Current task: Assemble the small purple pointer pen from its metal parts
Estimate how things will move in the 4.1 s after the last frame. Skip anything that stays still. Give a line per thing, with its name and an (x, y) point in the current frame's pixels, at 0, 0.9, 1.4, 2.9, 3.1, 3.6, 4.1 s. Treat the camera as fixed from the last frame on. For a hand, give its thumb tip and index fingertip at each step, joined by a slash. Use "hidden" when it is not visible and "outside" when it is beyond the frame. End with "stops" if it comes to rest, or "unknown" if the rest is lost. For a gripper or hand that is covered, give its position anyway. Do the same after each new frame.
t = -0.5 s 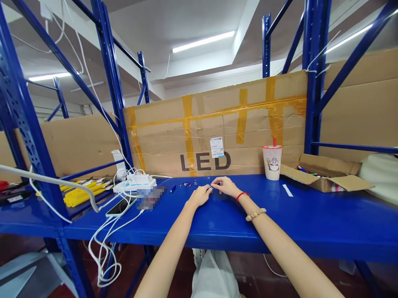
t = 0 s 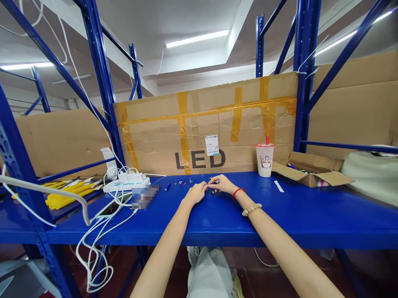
purple pen barrel: hidden (204, 182) (214, 185) (198, 187) (199, 186) (199, 186) (201, 189)
purple and silver pen section with clip: (210, 185) (213, 180) (210, 174) stops
left hand: (207, 185)/(207, 189) (208, 183)/(205, 185) (216, 188)/(213, 183) (201, 187)/(201, 188) (201, 186)/(202, 188) (200, 186)/(203, 187) (201, 189)/(205, 189)

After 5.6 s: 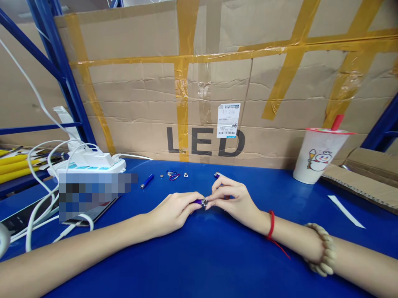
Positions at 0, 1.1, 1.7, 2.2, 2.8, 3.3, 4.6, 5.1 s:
purple pen barrel: (198, 202) (198, 202) (196, 196) (196, 204) (196, 205) (202, 210) (189, 194) (191, 196)
small metal end cap: (205, 203) hidden (203, 195) (203, 205) (203, 205) (210, 210) (189, 243) (189, 243)
left hand: (200, 203)/(204, 207) (200, 205)/(208, 201) (198, 198)/(202, 197) (200, 206)/(199, 206) (199, 205)/(198, 208) (202, 208)/(202, 209) (197, 194)/(192, 195) (200, 196)/(195, 197)
right hand: (206, 204)/(206, 202) (202, 204)/(213, 207) (203, 199)/(203, 193) (204, 207)/(205, 204) (201, 209)/(208, 209) (202, 198)/(211, 214) (202, 201)/(200, 201) (200, 203)/(199, 202)

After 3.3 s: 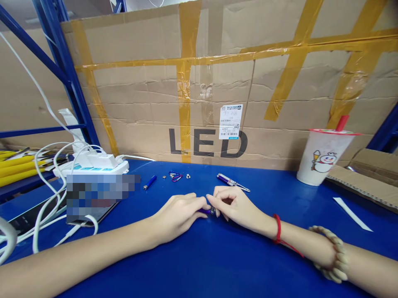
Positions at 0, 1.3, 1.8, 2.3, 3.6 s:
purple pen barrel: (205, 211) (192, 195) (194, 197) (195, 199) (197, 209)
small metal end cap: (213, 211) (193, 244) stops
left hand: (205, 210)/(205, 210) (200, 196)/(195, 196) (203, 198)/(198, 198) (204, 198)/(199, 203) (211, 218)/(200, 212)
right hand: (205, 200)/(214, 216) (205, 203)/(203, 203) (203, 205)/(202, 203) (202, 207)/(205, 204) (206, 213)/(203, 213)

